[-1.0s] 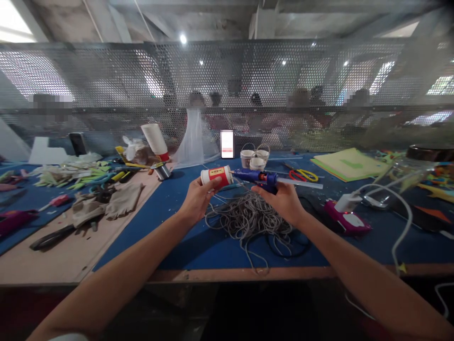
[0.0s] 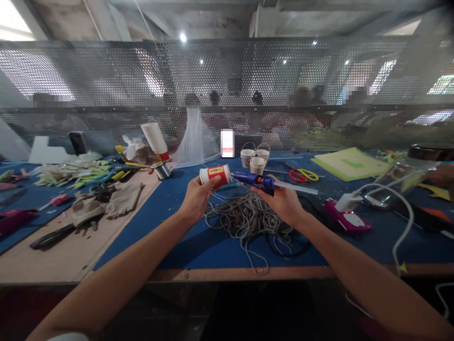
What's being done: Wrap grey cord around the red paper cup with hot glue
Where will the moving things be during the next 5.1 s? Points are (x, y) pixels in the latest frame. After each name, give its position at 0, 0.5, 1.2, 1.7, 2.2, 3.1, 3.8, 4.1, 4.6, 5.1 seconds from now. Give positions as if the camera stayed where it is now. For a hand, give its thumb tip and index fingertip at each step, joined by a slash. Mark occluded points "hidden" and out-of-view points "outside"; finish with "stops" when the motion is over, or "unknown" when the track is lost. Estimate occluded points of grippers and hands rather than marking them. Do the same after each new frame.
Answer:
blue hot glue gun: (256, 180) (256, 181) (255, 181) (255, 181) (255, 182) (256, 180) (258, 178) (262, 174) (267, 167) (271, 182)
right hand: (253, 190)/(257, 180) (253, 190)/(257, 181) (253, 191)/(258, 183) (254, 191)/(258, 185) (254, 191)/(260, 187) (254, 190)/(260, 185) (257, 187)/(260, 181) (257, 184)/(260, 185) (270, 173)/(270, 182) (272, 183)/(280, 190)

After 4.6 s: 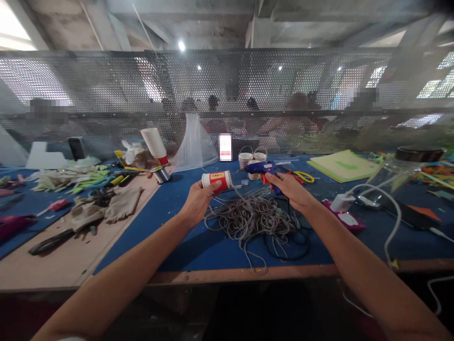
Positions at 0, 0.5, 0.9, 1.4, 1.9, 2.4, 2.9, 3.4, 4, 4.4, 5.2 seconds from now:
red and white paper cup: (217, 182) (218, 182) (221, 184) (218, 180) (221, 182) (223, 184) stops
blue hot glue gun: (264, 170) (268, 185) (277, 189) stops
left hand: (221, 182)/(220, 178) (222, 182)/(221, 179) (225, 184)/(223, 181) (225, 184)/(223, 180) (227, 187)/(226, 182) (229, 189)/(228, 184) (230, 190)/(230, 185) (230, 191)/(230, 186) (230, 192)/(231, 187) (231, 192)/(230, 187) (229, 190)/(229, 184)
right hand: (266, 175)/(267, 184) (269, 185)/(277, 192) (257, 181)/(257, 181) (242, 192)/(243, 192) (239, 186)/(239, 186) (242, 181)/(241, 181) (243, 179)/(243, 180) (243, 179)/(244, 181) (244, 180)/(245, 181) (244, 179)/(245, 181) (255, 167)/(246, 171)

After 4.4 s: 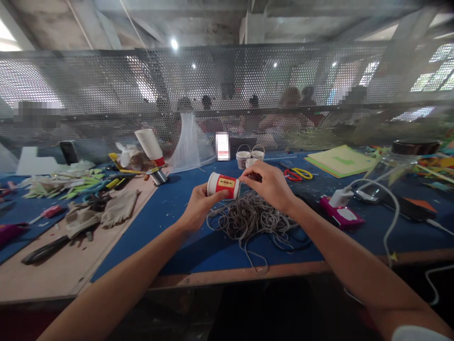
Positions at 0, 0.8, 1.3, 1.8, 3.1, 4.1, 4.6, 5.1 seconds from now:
blue hot glue gun: (276, 187) (276, 187) (276, 187) (276, 187) (272, 159) (267, 154) (266, 162) (259, 175)
left hand: (229, 192)/(229, 187) (228, 190)/(227, 183) (220, 181)/(225, 180) stops
right hand: (243, 178)/(243, 180) (253, 166)/(244, 169) (231, 202)/(236, 170) (236, 200)/(238, 166) (278, 164)/(280, 164) (261, 165)/(264, 171) (259, 170)/(257, 174) (253, 184)/(253, 188)

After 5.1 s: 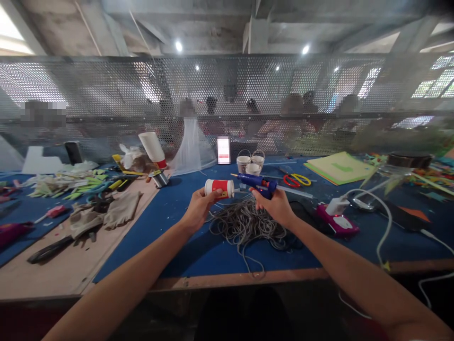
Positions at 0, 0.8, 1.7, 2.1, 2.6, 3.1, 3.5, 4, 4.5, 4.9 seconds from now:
red and white paper cup: (219, 189) (216, 186) stops
blue hot glue gun: (258, 183) (255, 189) (251, 192) (251, 193) (251, 193) (250, 194) (250, 194) (250, 194) stops
left hand: (223, 190)/(223, 188) (217, 184)/(219, 183) (215, 182)/(217, 183) (215, 182)/(217, 183) (215, 182)/(216, 182) (214, 182)/(216, 182) (214, 181)/(216, 181) (213, 181)/(215, 181) (215, 183)/(217, 182) (216, 184)/(219, 181)
right hand: (252, 191)/(252, 195) (249, 197)/(254, 201) (248, 201)/(254, 201) (248, 201)/(255, 201) (249, 201)/(254, 201) (249, 202)/(255, 202) (249, 203)/(254, 202) (250, 203)/(255, 202) stops

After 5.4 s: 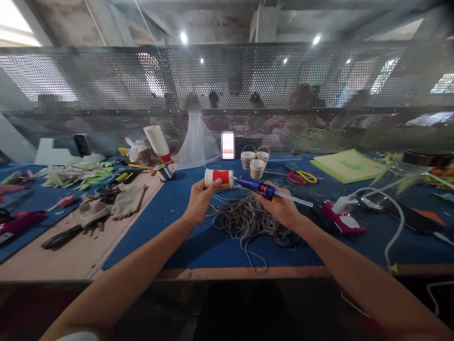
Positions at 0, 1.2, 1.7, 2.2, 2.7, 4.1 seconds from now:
red and white paper cup: (219, 179) (220, 180) (220, 182) (220, 180) (219, 180) (229, 187)
blue hot glue gun: (258, 188) (267, 170) (271, 181) (264, 185) stops
left hand: (221, 180)/(224, 177) (220, 178)/(222, 179) (220, 178)/(222, 180) (223, 182)/(223, 179) (224, 182)/(224, 180) (235, 192)/(234, 191)
right hand: (256, 195)/(261, 195) (269, 176)/(266, 181) (272, 182)/(279, 191) (252, 184)/(251, 175) (242, 187)/(241, 186) (249, 182)/(247, 183)

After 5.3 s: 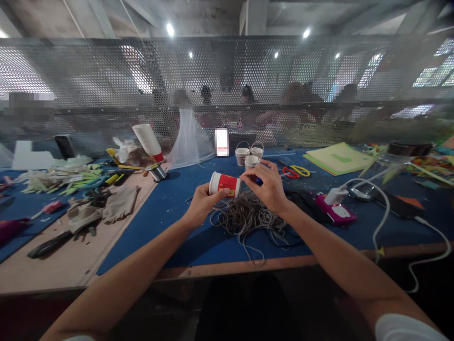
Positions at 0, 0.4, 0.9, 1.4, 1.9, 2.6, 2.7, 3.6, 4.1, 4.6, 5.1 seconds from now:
red and white paper cup: (225, 185) (225, 185) (225, 185) (225, 184) (226, 184) (220, 184) (219, 183) (214, 178) stops
blue hot glue gun: (259, 181) (259, 181) (259, 181) (259, 181) (259, 181) (259, 181) (259, 181) (267, 180) (271, 166) (256, 162) (251, 174)
left hand: (230, 190)/(230, 189) (230, 190)/(230, 188) (230, 191)/(230, 188) (229, 190)/(229, 188) (230, 191)/(230, 189) (222, 180)/(225, 184) (221, 179)/(223, 182) (217, 177)/(218, 177) stops
right hand: (244, 176)/(244, 178) (243, 177)/(244, 178) (243, 178)/(244, 180) (250, 169)/(242, 172) (240, 177)/(238, 182) (241, 179)/(238, 178) (239, 182)/(238, 180) (271, 185)/(278, 184) (277, 171)/(281, 173) (256, 173)/(259, 171) (247, 185)/(248, 182)

